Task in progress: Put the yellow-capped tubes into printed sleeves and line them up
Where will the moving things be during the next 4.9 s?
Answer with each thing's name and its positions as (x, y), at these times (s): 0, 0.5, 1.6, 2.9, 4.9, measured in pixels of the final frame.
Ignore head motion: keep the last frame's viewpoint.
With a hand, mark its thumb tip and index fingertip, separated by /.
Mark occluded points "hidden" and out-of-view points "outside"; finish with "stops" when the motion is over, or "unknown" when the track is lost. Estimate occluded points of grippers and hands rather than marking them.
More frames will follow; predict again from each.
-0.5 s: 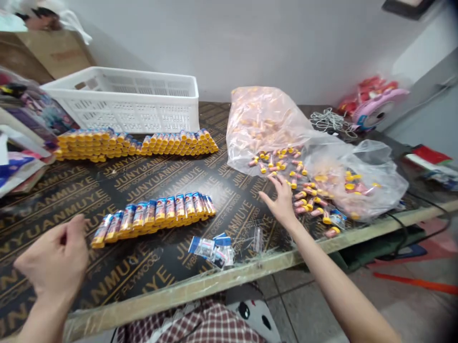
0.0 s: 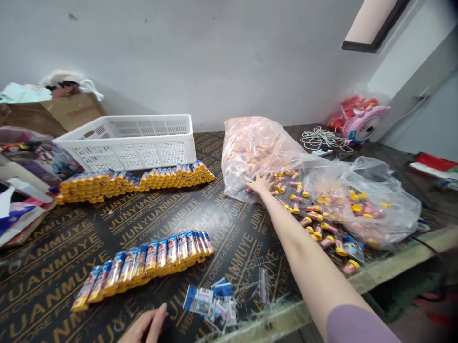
handful of yellow-capped tubes: (263, 186) (266, 201) (267, 260) stops
yellow-capped tube: hidden hidden (228, 270) (199, 313) (96, 280)
blue printed sleeve: (199, 300) hidden (198, 308) (180, 303) (96, 277)
right hand: (248, 182)/(257, 177) (256, 193)/(259, 189) (230, 274)/(225, 263) (219, 339)/(200, 331) (252, 253)/(254, 233)

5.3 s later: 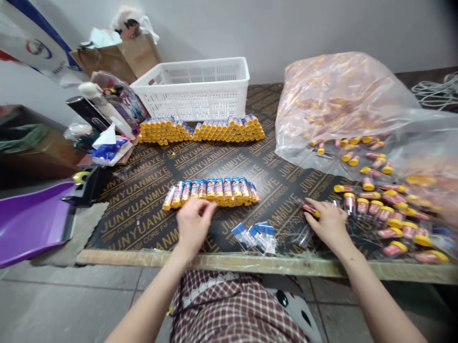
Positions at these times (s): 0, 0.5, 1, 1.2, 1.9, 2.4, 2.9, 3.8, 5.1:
yellow-capped tube: (311, 211) (306, 218) (287, 226) (286, 230) (268, 231) (257, 237) (264, 250) (174, 194) hidden
blue printed sleeve: (243, 235) (240, 232) (245, 233) (245, 232) (238, 223) (244, 227) (258, 245) (180, 192) hidden
left hand: (213, 205)/(211, 209) (232, 228)/(230, 229) (234, 227)/(235, 231) (235, 227)/(234, 229) (230, 212)/(229, 217) (247, 222)/(242, 216) (267, 245)/(264, 240) (188, 187)/(183, 184) (188, 209)/(169, 188)
right hand: (307, 210)/(305, 201) (300, 218)/(295, 205) (282, 230)/(282, 225) (280, 233)/(279, 228) (273, 245)/(268, 232) (267, 249)/(258, 231) (268, 268)/(260, 227) (272, 242)/(286, 205) (236, 202)/(243, 176)

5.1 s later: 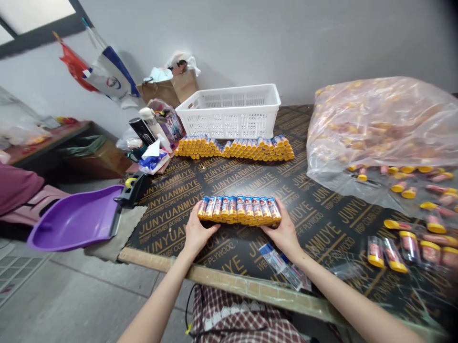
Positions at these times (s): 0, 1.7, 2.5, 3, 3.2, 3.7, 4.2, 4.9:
stack of sleeved yellow-capped tubes: (239, 210) (193, 165) stops
yellow-capped tube: hidden hidden (331, 207) (309, 233) (307, 252) (305, 253) (289, 254) (285, 258)
blue printed sleeve: hidden (271, 255) (275, 258) (270, 262) (273, 262) (271, 238) (270, 237) (272, 244)
left hand: (216, 223)/(201, 200) (216, 212)/(217, 212) (265, 250)/(261, 251) (262, 251)/(265, 254) (263, 249)/(262, 251) (269, 232)/(264, 235) (264, 229)/(263, 234) (274, 237)/(267, 236)
right hand: (264, 222)/(274, 197) (364, 217)/(378, 215) (331, 214)/(338, 201) (313, 236)/(304, 228) (315, 262)/(307, 252) (317, 275)/(313, 260) (306, 280)/(296, 264) (305, 281)/(292, 271)

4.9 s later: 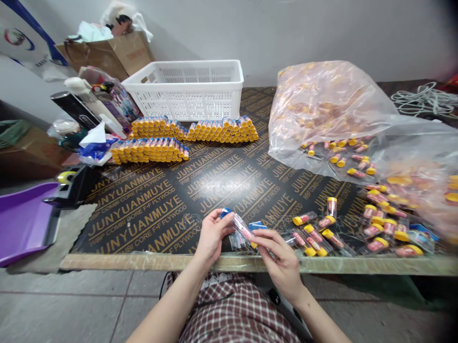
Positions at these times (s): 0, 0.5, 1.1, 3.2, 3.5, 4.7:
yellow-capped tube: (244, 230) (253, 244) (253, 245) (212, 216) stops
blue printed sleeve: (233, 220) (252, 240) (253, 241) (212, 214) stops
yellow-capped tube: hidden hidden hidden hidden (374, 194) (251, 223)
blue printed sleeve: hidden hidden hidden (251, 238) (254, 234) (235, 210)
left hand: (234, 213)/(230, 213) (258, 238)/(256, 237) (260, 241)/(256, 239) (245, 236)/(240, 234) (247, 230)/(245, 229) (231, 204)/(229, 208)
right hand: (261, 246)/(249, 240) (260, 260)/(256, 221) (258, 262)/(258, 222) unknown

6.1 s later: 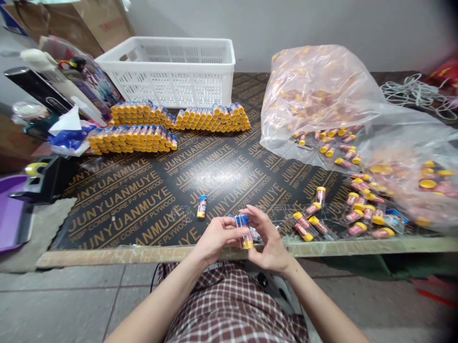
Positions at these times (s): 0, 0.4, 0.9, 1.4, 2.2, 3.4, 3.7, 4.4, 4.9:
yellow-capped tube: (245, 232) (243, 230) (191, 206) stops
blue printed sleeve: (244, 229) (242, 228) (191, 204) stops
yellow-capped tube: (318, 226) (318, 226) (318, 226) (318, 226) (318, 224) (238, 224) (242, 233) (243, 234) (182, 205)
blue printed sleeve: hidden hidden (233, 224) (235, 228) (235, 212) (228, 213) (240, 226) (242, 230) (182, 203)
empty clear tube: (269, 233) (269, 233) (269, 233) (269, 226) hidden (336, 208) stops
left hand: (251, 231)/(249, 229) (248, 229)/(247, 226) (199, 201)/(189, 199) (227, 222)/(224, 227) (239, 214)/(231, 210) (234, 208)/(228, 205) (244, 220)/(246, 222) (248, 226)/(248, 226) (191, 197)/(181, 201)
right hand: (251, 247)/(248, 209) (248, 247)/(249, 207) (277, 216)/(275, 207) (273, 229)/(267, 223) (325, 224)/(317, 213) (250, 235)/(241, 222) (250, 243)/(246, 209) (249, 250)/(245, 212) (275, 218)/(273, 205)

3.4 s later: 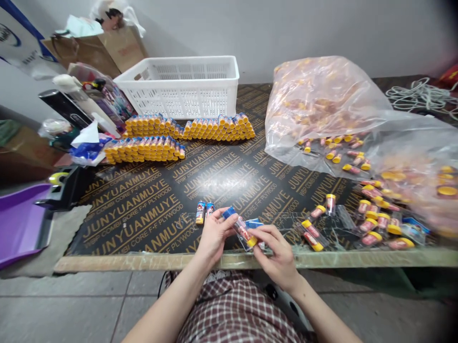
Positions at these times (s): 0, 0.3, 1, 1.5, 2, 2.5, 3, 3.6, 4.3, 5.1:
yellow-capped tube: (245, 232) (250, 241) (250, 242) (190, 213) stops
blue printed sleeve: (235, 221) (247, 234) (249, 238) (190, 210) stops
yellow-capped tube: (313, 241) (313, 241) (313, 241) (311, 239) (309, 238) (287, 228) (275, 221) (273, 221) (270, 219) (252, 222)
blue printed sleeve: hidden hidden hidden (244, 235) (245, 237) (245, 237) (248, 231) (246, 228) (244, 220) (234, 212)
left hand: (241, 216)/(235, 213) (252, 228)/(253, 230) (256, 234)/(256, 234) (199, 204)/(188, 209) (241, 229)/(237, 229) (238, 227)/(237, 232) (240, 227)/(237, 230) (240, 221)/(242, 223) (239, 217)/(232, 215) (231, 204)/(230, 211)
right hand: (258, 244)/(249, 230) (258, 252)/(253, 217) (257, 259)/(252, 219) (283, 226)/(280, 213) (303, 237)/(301, 231) (281, 225)/(280, 223) (282, 229)/(280, 220) (281, 230)/(278, 223) (280, 233)/(276, 223) (267, 240)/(260, 228)

